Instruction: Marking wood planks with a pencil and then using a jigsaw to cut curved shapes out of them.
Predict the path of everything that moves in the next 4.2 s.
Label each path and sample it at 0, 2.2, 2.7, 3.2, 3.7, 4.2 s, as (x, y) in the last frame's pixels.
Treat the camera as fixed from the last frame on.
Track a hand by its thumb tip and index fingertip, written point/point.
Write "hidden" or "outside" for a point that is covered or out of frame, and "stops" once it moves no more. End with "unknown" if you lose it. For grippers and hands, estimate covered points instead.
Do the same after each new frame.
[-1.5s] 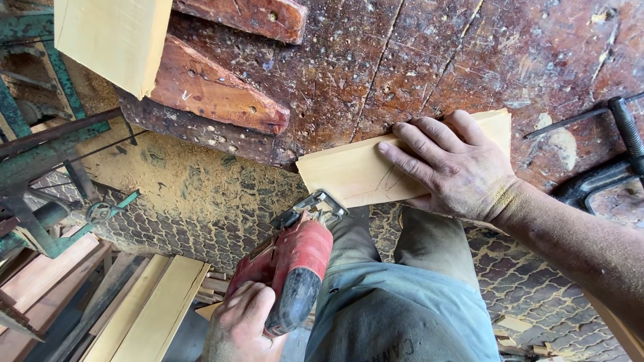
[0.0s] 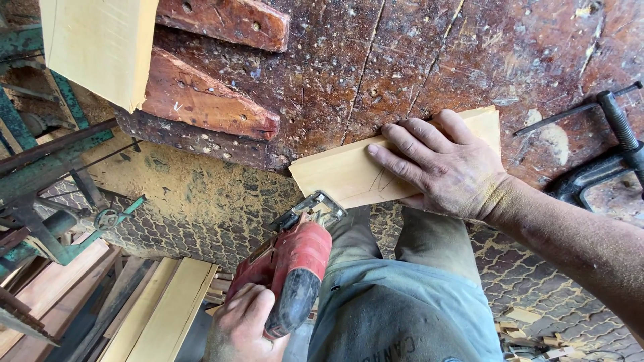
red jigsaw: (292, 261) hidden hidden hidden (272, 313) (287, 292)
pale wood plank: (395, 161) (541, 53) stops
pale wood plank: (97, 44) (97, 44) (232, 160) (404, 234) (363, 235) (377, 214)
right hand: (412, 204)/(366, 145) (231, 116)/(268, 89) (285, 175)/(298, 156) (390, 235)/(406, 171) (386, 235)/(351, 184) (399, 226)/(360, 174)

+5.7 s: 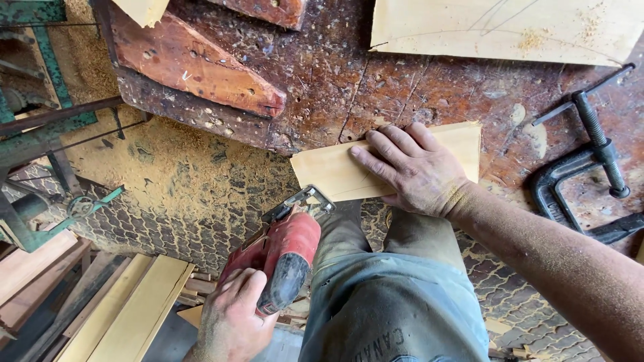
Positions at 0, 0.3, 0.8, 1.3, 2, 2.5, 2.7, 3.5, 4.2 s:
red jigsaw: (285, 251) (285, 251) (287, 251) (288, 252) (291, 251) (291, 251) (292, 251) (291, 250) (278, 275)
pale wood plank: (386, 164) (389, 164) (392, 164) (394, 166) (398, 168) (396, 170) (395, 170) (388, 168) (359, 187)
left hand: (277, 302)/(261, 288) (275, 302)/(261, 288) (276, 303)/(264, 287) (279, 303)/(265, 287) (281, 299)/(268, 285) (280, 298)/(268, 284) (280, 299)/(268, 285) (279, 300)/(268, 283) (266, 324)/(262, 288)
right hand: (389, 207)/(353, 148) (387, 207)/(354, 148) (388, 207)/(354, 150) (388, 208)/(354, 151) (390, 212)/(356, 154) (385, 207)/(355, 155) (387, 210)/(355, 156) (382, 212)/(348, 157) (376, 213)/(331, 171)

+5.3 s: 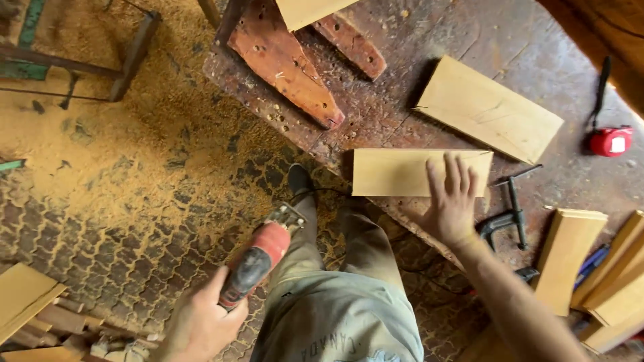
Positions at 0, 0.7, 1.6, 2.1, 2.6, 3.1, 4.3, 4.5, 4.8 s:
red jigsaw: (260, 256) (302, 234) (300, 225) (300, 224) (301, 225) (305, 226) (315, 228) stops
pale wood plank: (421, 173) (407, 191) (408, 188) (408, 187) (408, 188) (410, 188) (418, 193) stops
left hand: (243, 295)/(231, 269) (285, 279)/(286, 246) (279, 267)/(283, 240) (282, 264)/(282, 239) (283, 266)/(284, 240) (289, 268)/(289, 242) (293, 271)/(298, 244) (295, 267)/(295, 247) (297, 267)/(296, 247)
right hand: (400, 209)/(429, 159) (408, 218)/(390, 170) (407, 216)/(388, 170) (406, 214)/(388, 171) (406, 218)/(385, 171) (405, 218)/(386, 171) (409, 212)/(393, 174) stops

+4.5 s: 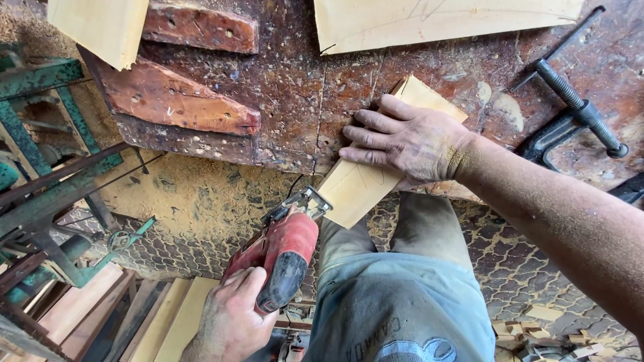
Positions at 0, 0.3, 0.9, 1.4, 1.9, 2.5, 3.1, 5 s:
pale wood plank: (387, 152) (388, 152) (387, 155) (388, 153) (384, 153) (381, 154) (362, 172) (368, 92)
pale wood plank: (99, 27) (99, 27) (99, 27) (99, 27) (99, 27) (99, 27) (99, 27) (232, 169)
right hand: (388, 179)/(340, 149) (387, 181)/(339, 150) (386, 183)/(337, 154) (389, 181)/(338, 152) (388, 187)/(334, 153) (385, 184)/(332, 155) (381, 190)/(326, 159) (269, 177)/(273, 179)

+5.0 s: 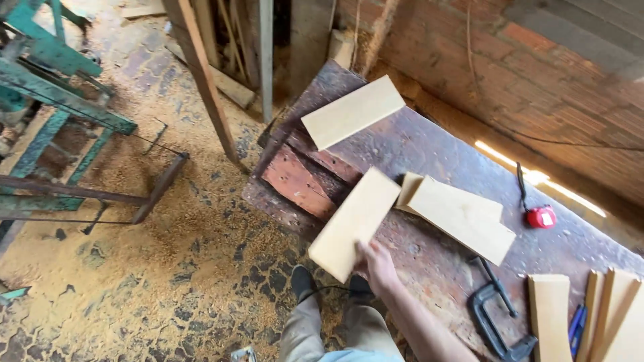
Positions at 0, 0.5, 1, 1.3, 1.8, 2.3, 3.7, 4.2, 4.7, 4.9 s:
red jigsaw: hidden hidden outside outside (338, 313) (345, 309) stops
pale wood plank: (461, 222) (461, 222) (475, 201) (487, 205) stops
pale wood plank: (354, 223) (390, 261) (398, 260) (398, 260) (398, 251) (402, 245) stops
right hand: (361, 242)/(355, 246) (399, 273)/(401, 280) (457, 222)/(480, 178) (431, 245)/(456, 223) (397, 234)/(409, 207) stops

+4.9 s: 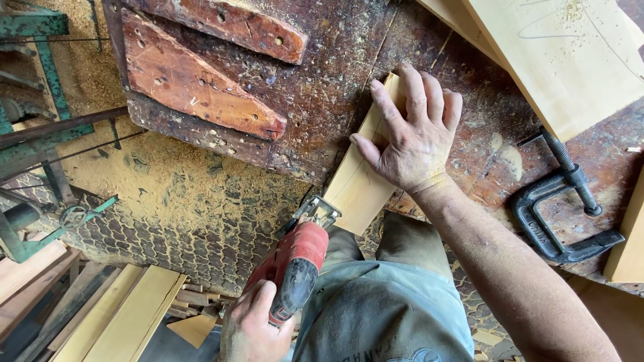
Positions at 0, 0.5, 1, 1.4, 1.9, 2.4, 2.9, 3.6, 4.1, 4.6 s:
red jigsaw: (298, 261) (297, 259) (296, 259) (298, 258) (298, 257) (299, 254) (300, 263) (255, 300) (248, 310) (266, 283)
pale wood plank: (371, 156) (371, 155) (371, 154) (371, 154) (370, 155) (370, 159) (372, 176) (366, 198) (367, 196) (356, 194)
left hand: (288, 311)/(275, 292) (287, 310)/(274, 289) (286, 310)/(272, 292) (293, 305)/(275, 292) (292, 305)/(276, 291) (291, 302)/(273, 288) (289, 314)/(274, 268) (256, 325)/(244, 305) (242, 350)/(231, 322) (256, 328)/(246, 305)
right hand: (356, 136)/(376, 85) (357, 137)/(377, 85) (358, 136)/(380, 84) (357, 138)/(377, 85) (356, 137)/(377, 86) (357, 139)/(379, 88) (357, 150)/(377, 99) (336, 213)/(390, 172) (381, 223)/(337, 182) (356, 193)/(365, 142)

